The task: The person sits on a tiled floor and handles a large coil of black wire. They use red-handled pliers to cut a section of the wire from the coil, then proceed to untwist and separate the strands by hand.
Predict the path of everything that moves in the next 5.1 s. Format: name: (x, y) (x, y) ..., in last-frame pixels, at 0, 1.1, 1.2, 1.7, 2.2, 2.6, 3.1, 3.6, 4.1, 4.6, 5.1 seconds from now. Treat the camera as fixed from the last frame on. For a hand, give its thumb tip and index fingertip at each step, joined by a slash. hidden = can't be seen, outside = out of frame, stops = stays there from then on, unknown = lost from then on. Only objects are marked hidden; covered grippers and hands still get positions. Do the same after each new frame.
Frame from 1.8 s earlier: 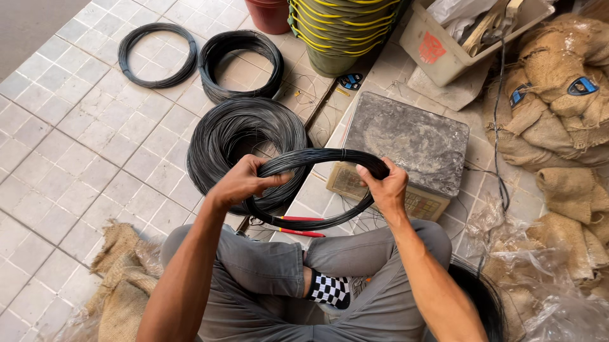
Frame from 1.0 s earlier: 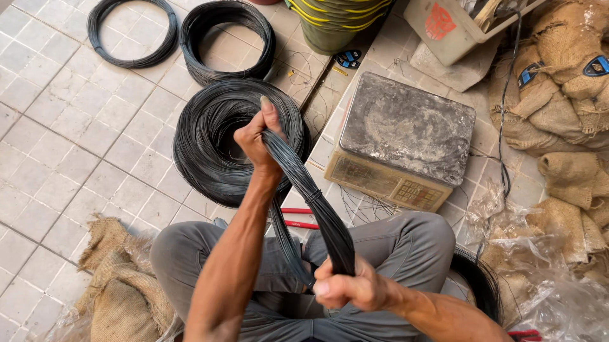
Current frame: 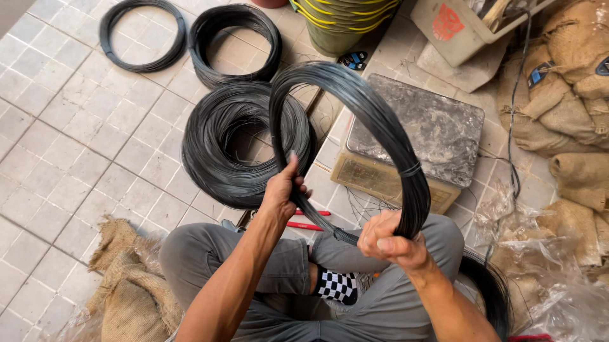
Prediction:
tied coil of black wire: (347, 154) (329, 150) (325, 156) (321, 189) (292, 191) (274, 165) (260, 93) (261, 86) (223, 44) stops
left hand: (297, 153)/(299, 173) (231, 162)/(258, 158) (254, 154)/(262, 154) (269, 157)/(257, 181) (236, 180)/(235, 188) (212, 167)/(197, 162) (210, 104)/(195, 96) (206, 107)/(190, 97) (189, 82)/(144, 88) (253, 163)/(245, 162) (275, 193)/(263, 164)
right hand: (377, 245)/(395, 255) (384, 174)/(400, 190) (382, 181)/(399, 195) (376, 184)/(391, 198) (352, 211)/(350, 192) (346, 170)/(352, 153) (312, 103)/(319, 87) (320, 103)/(327, 84) (286, 85)/(311, 73) (283, 149)/(297, 130) (277, 149)/(291, 134)

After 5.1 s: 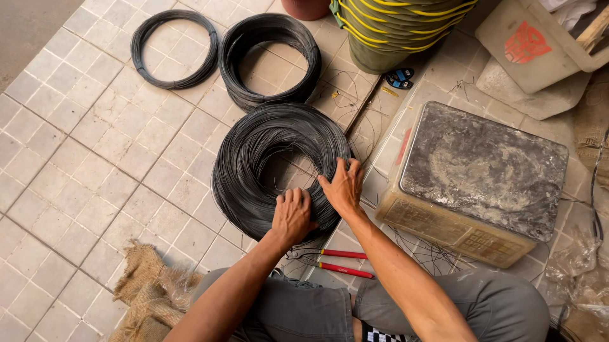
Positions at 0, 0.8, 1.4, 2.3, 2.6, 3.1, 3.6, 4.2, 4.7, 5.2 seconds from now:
left hand: (316, 227)/(305, 193) (278, 239)/(278, 206) (283, 237)/(282, 207) (307, 225)/(295, 210) (305, 227)/(296, 210) (289, 178)/(275, 177) (274, 131)/(260, 117) (276, 133)/(267, 118) (275, 131)/(264, 116) (262, 131)/(258, 110)
right hand: (321, 178)/(338, 161) (299, 228)/(300, 205) (307, 228)/(314, 207) (326, 211)/(323, 197) (320, 216)/(321, 198) (323, 153)/(336, 136) (299, 127)/(298, 112) (300, 130)/(309, 118) (302, 123)/(313, 113) (300, 120)/(311, 109)

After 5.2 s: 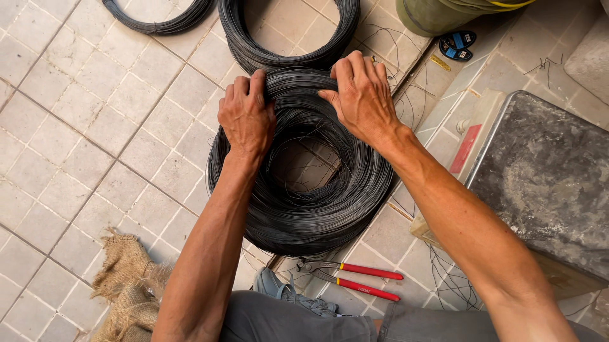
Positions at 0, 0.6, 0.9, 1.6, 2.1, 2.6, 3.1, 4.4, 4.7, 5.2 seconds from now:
loose bundle of black wire loops: (303, 152) (303, 155) (302, 155) (313, 160) (309, 166) (310, 164) (300, 143) (300, 154) (290, 141) (313, 141)
left hand: (266, 102)/(261, 73) (256, 105)/(256, 77) (260, 100)/(257, 79) (257, 100)/(251, 93) (317, 139)/(289, 99) (340, 239)/(341, 216) (337, 203)/(336, 200) (359, 232)/(343, 229) (374, 242)/(358, 238) (103, 183)/(128, 160)
right hand: (320, 92)/(337, 79) (339, 109)/(354, 74) (356, 144)/(385, 111) (354, 173)/(376, 138) (380, 143)/(366, 152) (401, 136)/(363, 135) (365, 152)/(374, 148) (393, 150)/(359, 144) (424, 172)/(381, 164) (459, 175)/(415, 168)

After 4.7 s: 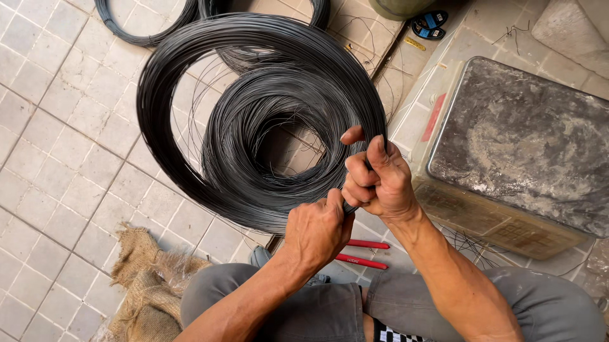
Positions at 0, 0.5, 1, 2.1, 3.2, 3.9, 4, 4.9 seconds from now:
loose bundle of black wire loops: (262, 123) (273, 118) (290, 130) (283, 129) (289, 122) (290, 129) (292, 131) (297, 134)
left hand: (352, 213)/(336, 210) (94, 159)/(117, 144) (164, 130)/(223, 132) (184, 164)/(188, 206) (207, 145)/(193, 192) (212, 137)/(204, 183) (214, 138)/(204, 185) (219, 132)/(226, 164)
right hand: (380, 139)/(343, 136) (404, 135)/(366, 133) (388, 121)/(359, 116) (470, 107)/(443, 90) (362, 164)/(367, 153) (361, 172)/(376, 156) (357, 175)/(376, 157) (392, 146)/(385, 173)

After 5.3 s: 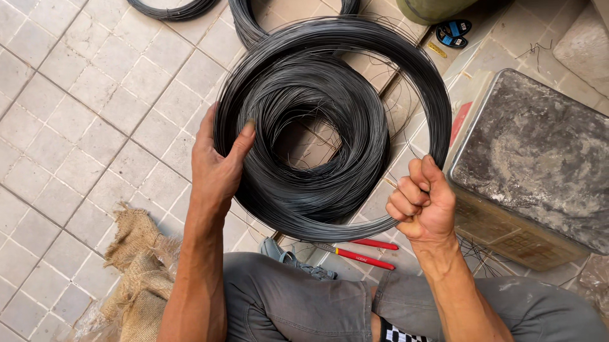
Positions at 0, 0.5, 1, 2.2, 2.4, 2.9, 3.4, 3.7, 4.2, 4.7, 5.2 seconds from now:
loose bundle of black wire loops: (332, 129) (336, 130) (338, 137) (316, 135) (326, 134) (319, 135) (306, 131) (318, 138) (315, 150) (307, 147) (315, 142)
left hand: (252, 124)/(222, 103) (247, 130)/(238, 116) (205, 138)/(240, 96) (226, 121)/(220, 156) (234, 127)/(224, 168) (229, 122)/(210, 170) (221, 116)/(206, 161) (238, 122)/(220, 165) (242, 123)/(225, 161) (243, 122)/(234, 149) (349, 164)/(317, 125)
right hand: (428, 156)/(426, 187) (436, 162)/(436, 193) (443, 166)/(444, 197) (402, 159)/(401, 149) (404, 148)/(405, 125) (388, 161)/(390, 136) (377, 171)/(368, 165) (385, 153)/(384, 140) (399, 152)/(396, 178) (377, 169)/(392, 196) (369, 152)/(382, 182)

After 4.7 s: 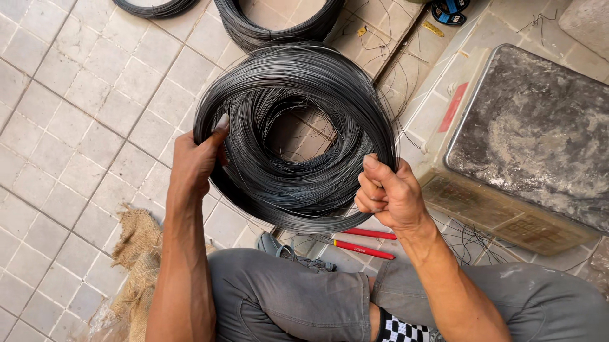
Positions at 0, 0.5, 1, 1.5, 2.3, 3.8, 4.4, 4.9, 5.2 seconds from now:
loose bundle of black wire loops: (295, 140) (302, 135) (297, 132) (286, 103) (277, 88) (288, 102) (284, 99) (282, 95) (281, 94)
red-handled pliers: (344, 239) (344, 239) (344, 239) (338, 237) (356, 215) (369, 195) (363, 192) (365, 199) (369, 201)
left hand: (230, 118)/(223, 145) (335, 155)/(299, 117) (368, 182)/(350, 199) (338, 148)/(322, 183) (324, 123)/(324, 155) (343, 140)/(333, 170) (342, 136)/(336, 163) stops
right hand: (366, 159)/(383, 186) (358, 142)/(373, 172) (362, 111)/(348, 124) (354, 241)/(351, 225) (346, 244)/(340, 235) (352, 218)/(345, 186) (347, 212)/(339, 192) (351, 227)/(344, 188) (354, 228)/(346, 190)

